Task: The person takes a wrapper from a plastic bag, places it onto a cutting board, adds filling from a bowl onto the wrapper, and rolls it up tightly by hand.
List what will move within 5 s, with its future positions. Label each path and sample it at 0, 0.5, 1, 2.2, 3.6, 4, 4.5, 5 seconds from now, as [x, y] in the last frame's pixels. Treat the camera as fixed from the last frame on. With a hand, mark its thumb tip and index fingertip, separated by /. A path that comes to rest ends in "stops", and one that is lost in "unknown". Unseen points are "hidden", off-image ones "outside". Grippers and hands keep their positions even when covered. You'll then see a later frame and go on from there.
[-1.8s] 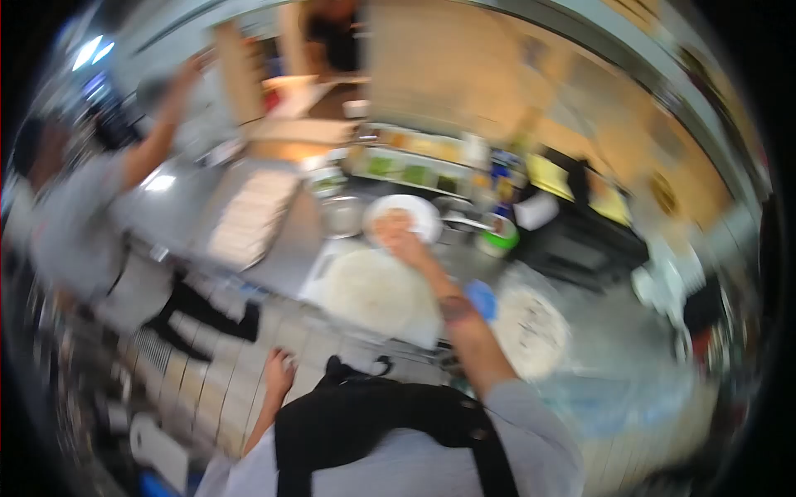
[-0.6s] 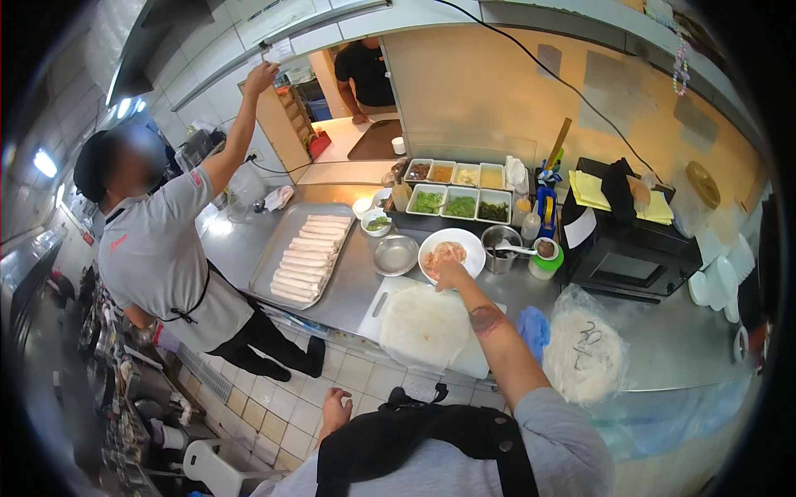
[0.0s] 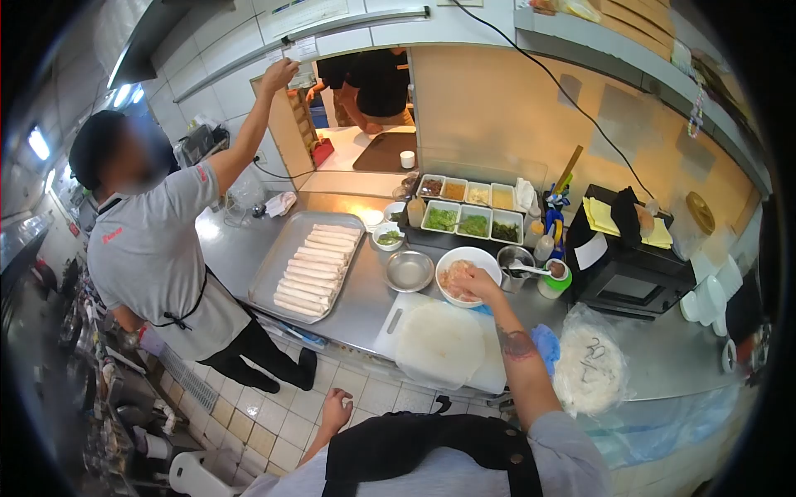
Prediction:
portion of pink minced meat filling: [465, 283] [431, 350] hidden [426, 357] [432, 361] stops
left hand: [351, 404]/[350, 398] [368, 359]/[367, 346] [432, 353]/[439, 350] [427, 330]/[440, 340] [425, 375]/[428, 355] [430, 370]/[428, 355] stops
right hand: [450, 283]/[454, 274] [430, 360]/[433, 345] [424, 365]/[427, 357] [426, 345]/[424, 339] [438, 355]/[438, 350] [442, 359]/[444, 351] [434, 370]/[437, 354] [434, 364]/[434, 354]

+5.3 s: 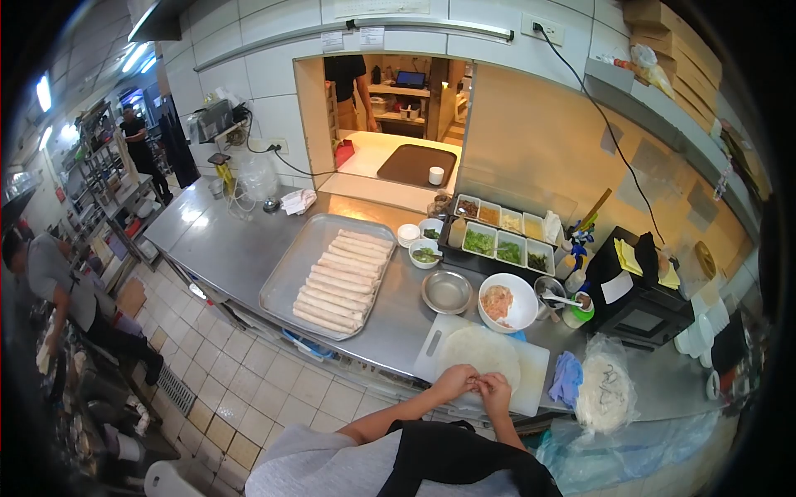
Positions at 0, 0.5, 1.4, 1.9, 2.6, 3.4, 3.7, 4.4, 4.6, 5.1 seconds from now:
left hand: [475, 387]/[476, 378] [473, 387]/[478, 373] [471, 385]/[472, 379] [470, 384]/[471, 378] [467, 392]/[478, 374] [464, 387]/[469, 379] [462, 385]/[467, 375] [469, 387]/[476, 379] [469, 386]/[474, 378] [455, 383]/[462, 375]
right hand: [479, 383]/[481, 379] [482, 390]/[485, 371] [482, 379]/[483, 375] [491, 377]/[489, 378] [473, 395]/[483, 373] [482, 397]/[487, 382] [476, 391]/[480, 379] [475, 392]/[480, 380] [479, 394]/[483, 381] [492, 395]/[495, 384]

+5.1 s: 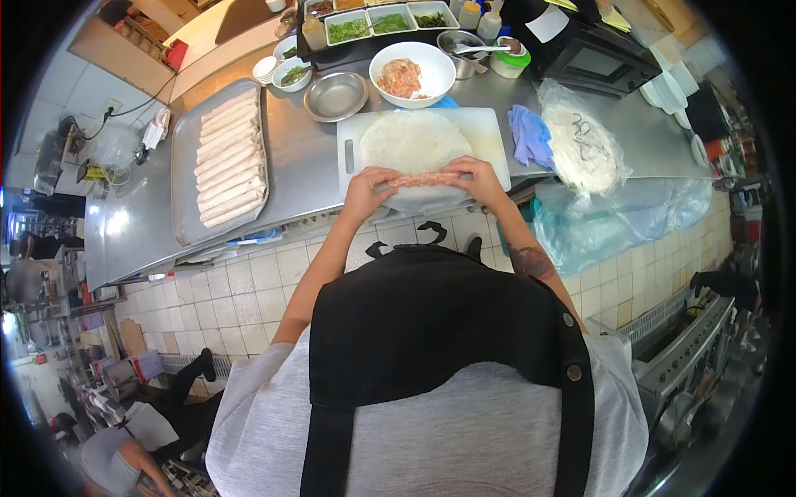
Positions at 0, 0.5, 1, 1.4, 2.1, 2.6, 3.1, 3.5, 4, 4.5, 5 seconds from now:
portion of pink minced meat filling: [424, 180] [430, 179] [437, 178] [423, 179] [419, 181] [420, 182] [422, 182] [407, 182] [415, 184] stops
left hand: [396, 190]/[398, 177] [409, 194]/[409, 170] [427, 187]/[427, 178] [402, 189]/[402, 178] [400, 185]/[387, 162] [396, 182]/[389, 169] [395, 182]/[387, 169] [390, 182]/[383, 170] [412, 189]/[409, 180] [414, 188]/[410, 171] [409, 192]/[407, 179]
right hand: [446, 185]/[444, 170] [458, 178]/[455, 168] [451, 186]/[451, 164] [449, 188]/[445, 170] [420, 119]/[418, 101] [415, 111]/[417, 100] [417, 104]/[418, 98] [408, 178]/[400, 173] [415, 182]/[416, 176] [418, 182]/[418, 180] [414, 187]/[415, 173]

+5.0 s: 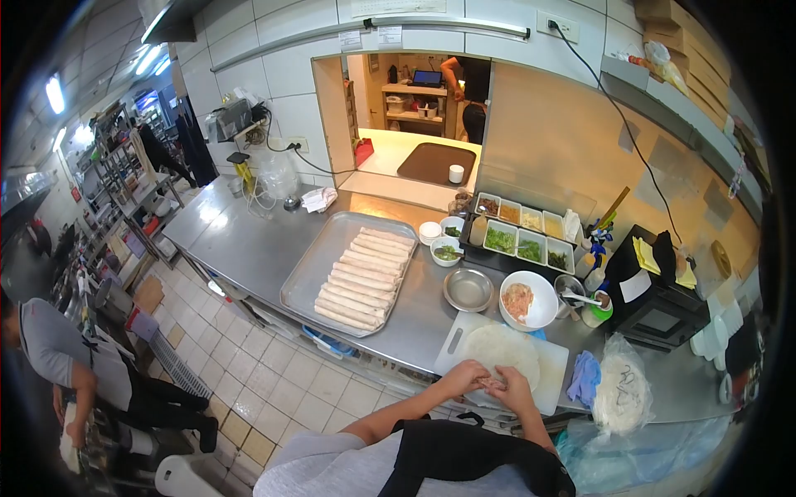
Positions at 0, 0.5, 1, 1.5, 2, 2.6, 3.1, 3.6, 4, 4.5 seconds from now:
left hand: [484, 388]/[488, 378] [489, 380]/[493, 372] [476, 382]/[481, 373] [469, 383]/[479, 373] [472, 380]/[478, 372] [471, 379]/[475, 372] [468, 381]/[476, 367] [467, 382]/[467, 374] [471, 383]/[469, 376] [484, 383]/[483, 372]
right hand: [491, 385]/[497, 376] [486, 390]/[491, 376] [487, 391]/[492, 377] [496, 392]/[500, 381] [505, 396]/[510, 381] [473, 385]/[479, 373] [514, 397]/[519, 385] [522, 397]/[523, 384] [528, 395]/[527, 381] [521, 393]/[522, 388]

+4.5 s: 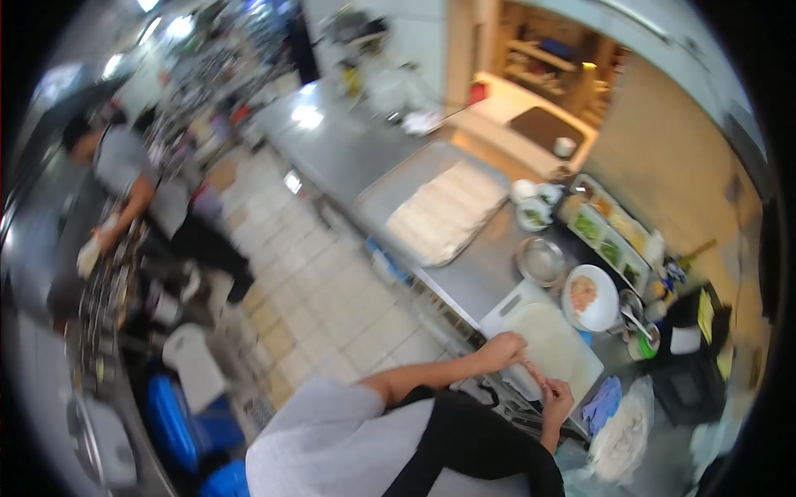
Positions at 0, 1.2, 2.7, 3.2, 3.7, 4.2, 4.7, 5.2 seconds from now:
portion of pink minced meat filling: [536, 375] [530, 366] [538, 355] [535, 353] [533, 358] [531, 360] [536, 353] [538, 354]
left hand: [518, 360]/[522, 349] [504, 352]/[517, 343] [520, 344]/[532, 340] [523, 351]/[535, 344] [525, 357]/[533, 352] [512, 345]/[517, 340] [517, 334]/[517, 329] [525, 349]/[531, 344]
right hand: [546, 387]/[549, 383] [539, 396]/[559, 377] [555, 363]/[558, 352] [540, 367]/[545, 357] [530, 366]/[538, 361] [542, 382]/[550, 376] [555, 374]/[558, 373] [538, 367]/[544, 356]

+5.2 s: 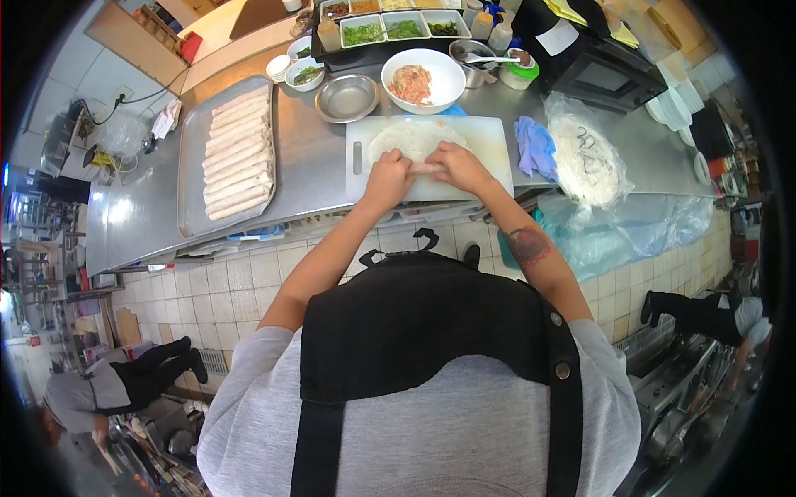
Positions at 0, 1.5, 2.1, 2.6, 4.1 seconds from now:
left hand: [408, 177]/[408, 168] [366, 197]/[352, 175] [369, 194]/[359, 173] [364, 196]/[353, 176] [383, 169]/[374, 162]
right hand: [437, 178]/[432, 165] [374, 130]/[370, 118] [379, 168]/[371, 159] [363, 149]/[358, 147] [475, 138]/[472, 129]

